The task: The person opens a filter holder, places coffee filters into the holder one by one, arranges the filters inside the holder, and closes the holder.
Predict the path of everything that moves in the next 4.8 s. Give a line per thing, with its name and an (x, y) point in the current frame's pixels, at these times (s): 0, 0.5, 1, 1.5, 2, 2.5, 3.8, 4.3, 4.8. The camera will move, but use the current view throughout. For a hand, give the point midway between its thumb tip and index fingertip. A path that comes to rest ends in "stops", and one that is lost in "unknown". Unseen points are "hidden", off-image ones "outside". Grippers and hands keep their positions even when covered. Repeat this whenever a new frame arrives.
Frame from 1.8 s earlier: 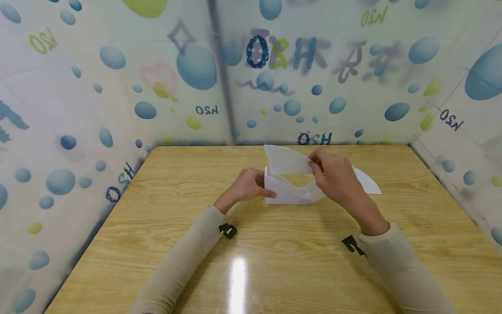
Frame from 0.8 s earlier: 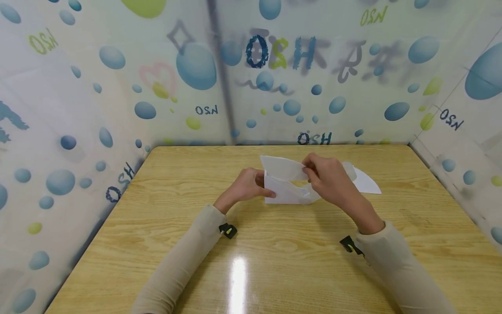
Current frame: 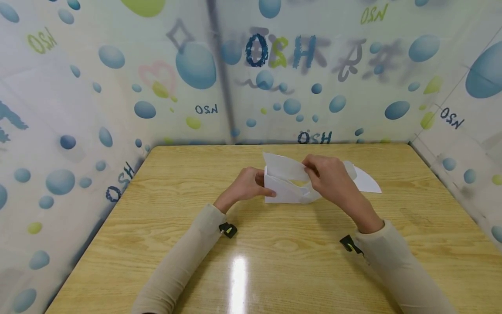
white paper coffee filter: (285, 168) (285, 171) (285, 173) (285, 175) (285, 176) (285, 177) (283, 180) stops
right hand: (299, 170) (300, 172) (299, 175) (299, 174) (297, 176) (297, 177) (294, 184) stops

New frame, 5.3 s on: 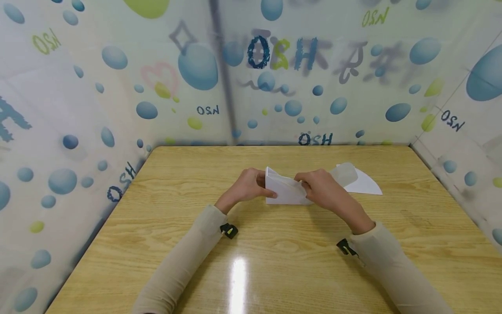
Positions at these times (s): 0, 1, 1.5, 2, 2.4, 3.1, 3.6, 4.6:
right hand: (294, 183) (292, 189) (291, 193) (294, 191) (298, 181) (313, 159) (320, 155) (349, 149)

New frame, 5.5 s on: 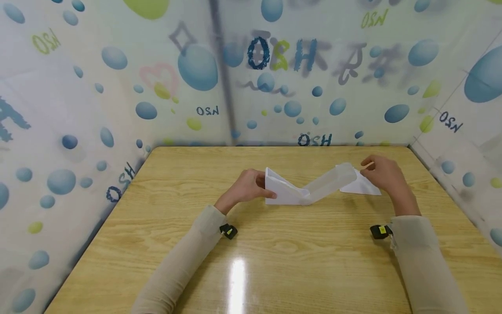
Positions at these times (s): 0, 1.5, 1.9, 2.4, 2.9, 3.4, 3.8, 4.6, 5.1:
white paper coffee filter: (359, 182) (360, 183) (360, 180) (360, 176) (358, 169) (358, 162) (356, 154) (356, 146) (350, 145)
right hand: (357, 167) (368, 186) (374, 181) (375, 177) (373, 171) (373, 164) (372, 156) (372, 148) (368, 146)

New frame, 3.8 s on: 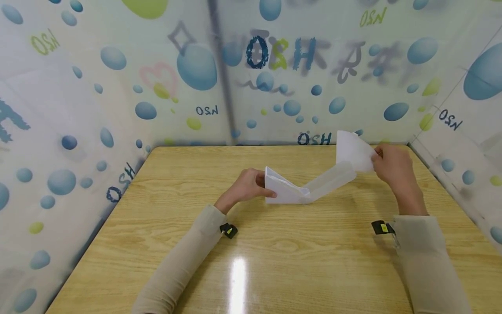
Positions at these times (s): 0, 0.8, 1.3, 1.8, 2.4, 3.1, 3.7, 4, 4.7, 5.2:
white paper coffee filter: (354, 153) (351, 144) (346, 143) (344, 140) (330, 144) (312, 153) (297, 161) (292, 163) (288, 167) (288, 170)
right hand: (371, 155) (371, 146) (367, 145) (364, 143) (348, 146) (328, 153) (314, 159) (309, 163) (304, 168) (303, 170)

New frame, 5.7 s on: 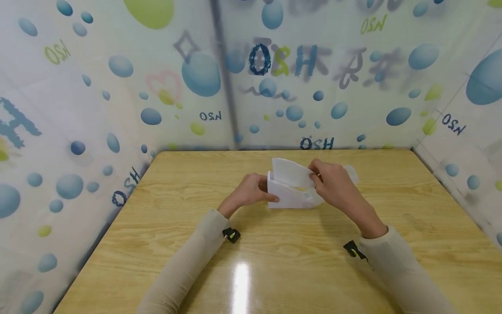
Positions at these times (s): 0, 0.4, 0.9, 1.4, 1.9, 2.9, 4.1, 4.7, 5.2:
white paper coffee filter: (291, 174) (289, 177) (288, 179) (288, 177) (287, 181) stops
right hand: (305, 176) (304, 177) (302, 179) (300, 180) (300, 182) (298, 183) (301, 182) (297, 184) (296, 187)

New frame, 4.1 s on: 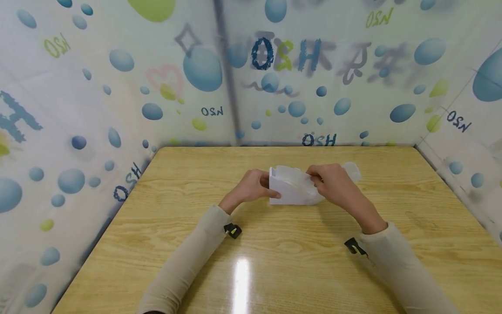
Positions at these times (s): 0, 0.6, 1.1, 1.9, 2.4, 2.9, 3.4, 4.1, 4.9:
right hand: (303, 179) (299, 181) (298, 184) (298, 187) (297, 189) (297, 191) (302, 188) (315, 175) (339, 159)

